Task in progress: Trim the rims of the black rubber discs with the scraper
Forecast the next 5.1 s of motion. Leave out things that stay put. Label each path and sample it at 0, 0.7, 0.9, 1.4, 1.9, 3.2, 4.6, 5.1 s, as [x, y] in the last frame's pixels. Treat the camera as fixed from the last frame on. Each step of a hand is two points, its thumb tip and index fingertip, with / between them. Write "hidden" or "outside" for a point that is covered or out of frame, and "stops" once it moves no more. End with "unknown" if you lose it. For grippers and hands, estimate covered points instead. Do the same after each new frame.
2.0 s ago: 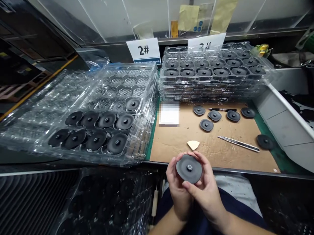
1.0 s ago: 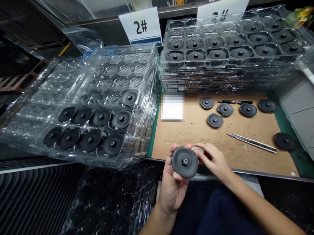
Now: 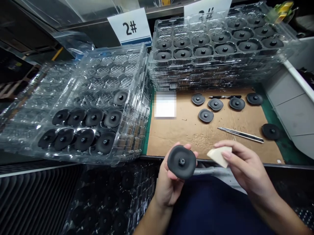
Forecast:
black rubber disc: [182, 162] [193, 159] [188, 162] [201, 169] [200, 178] [195, 165] [190, 166] [195, 171]
cream wedge-shaped scraper: [219, 156] [219, 148] [202, 179] [204, 160] [205, 150] [192, 152] [191, 151] [213, 161]
left hand: [176, 175]/[179, 146] [186, 163]/[190, 147] [192, 166]/[188, 147] [201, 173]/[199, 151] [197, 185]/[201, 160] [188, 166]/[195, 151] [184, 166]/[190, 148] [188, 177]/[192, 149]
right hand: [218, 155]/[211, 148] [217, 157]/[210, 142] [198, 172]/[185, 168] [218, 174]/[201, 169] [208, 155]/[197, 152] [205, 157]/[190, 156] [202, 153]/[188, 155] [213, 158]/[206, 154]

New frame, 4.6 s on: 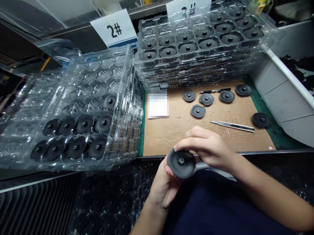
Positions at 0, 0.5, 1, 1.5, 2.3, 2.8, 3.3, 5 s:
black rubber disc: [181, 162] [185, 166] [192, 168] [186, 173] [170, 155] [180, 159] [177, 168] [160, 197]
cream wedge-shaped scraper: [177, 148] [207, 155] [191, 156] [170, 159] [171, 169] [191, 154] [162, 157] [184, 135]
left hand: [173, 162]/[181, 144] [177, 173]/[182, 145] [190, 174]/[194, 150] [183, 168]/[189, 156] [171, 163]/[169, 142] [172, 175]/[176, 142] [167, 168]/[181, 150] [148, 198]/[151, 198]
right hand: [189, 148]/[177, 152] [206, 151]/[200, 148] [200, 161]/[185, 160] [192, 163]/[177, 162] [174, 171]/[161, 167] [195, 161]/[183, 154] [174, 151]/[165, 151] [185, 166]/[182, 158]

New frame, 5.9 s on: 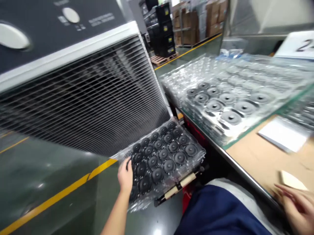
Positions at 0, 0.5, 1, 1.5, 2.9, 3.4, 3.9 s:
cream wedge-shaped scraper: [292, 181] [300, 185] outside outside outside outside outside
black rubber disc: hidden hidden hidden hidden [301, 167] outside hidden
left hand: [136, 161]/[133, 158] [268, 171]/[282, 165] [270, 165]/[286, 160] [285, 168]/[295, 164] [311, 171]/[298, 157] outside unknown

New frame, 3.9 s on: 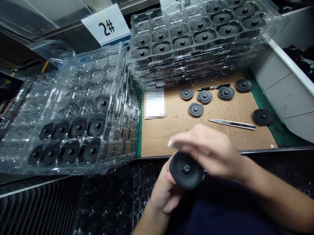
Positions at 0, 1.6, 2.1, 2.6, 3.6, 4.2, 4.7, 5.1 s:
cream wedge-shaped scraper: [173, 143] [194, 144] [163, 150] [162, 156] [159, 170] [196, 141] [203, 148] [203, 160]
black rubber disc: hidden [170, 161] [170, 165] [171, 170] [168, 159] [174, 165] [175, 160] [169, 160]
right hand: [189, 153]/[176, 147] [195, 142]/[188, 139] [165, 170]/[157, 164] [171, 156]/[159, 158] [174, 176]/[159, 171] [198, 141]/[192, 135] [204, 150]/[196, 142] [205, 162]/[197, 155]

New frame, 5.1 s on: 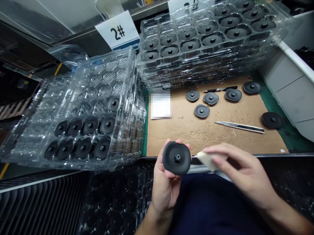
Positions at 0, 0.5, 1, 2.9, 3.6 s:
cream wedge-shaped scraper: [210, 160] [216, 154] [213, 157] [180, 156] [189, 140]
black rubber disc: [177, 158] [181, 170] [183, 174] [185, 172] [170, 163]
left hand: [173, 173]/[169, 144] [179, 190]/[171, 151] [181, 192]/[173, 152] [181, 166]/[190, 154] [155, 157]/[175, 150]
right hand: [212, 162]/[204, 155] [219, 154]/[211, 145] [214, 157]/[207, 149] [188, 166]/[177, 166] [197, 146]/[191, 142]

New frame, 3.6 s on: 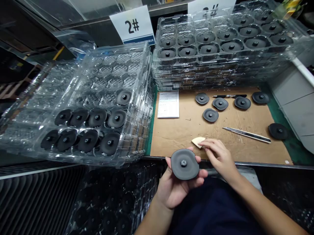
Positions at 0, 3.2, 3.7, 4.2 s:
empty clear plastic tray: hidden [32, 113] [37, 107] outside
left hand: [169, 156]/[190, 151] [21, 153]/[15, 151] outside outside

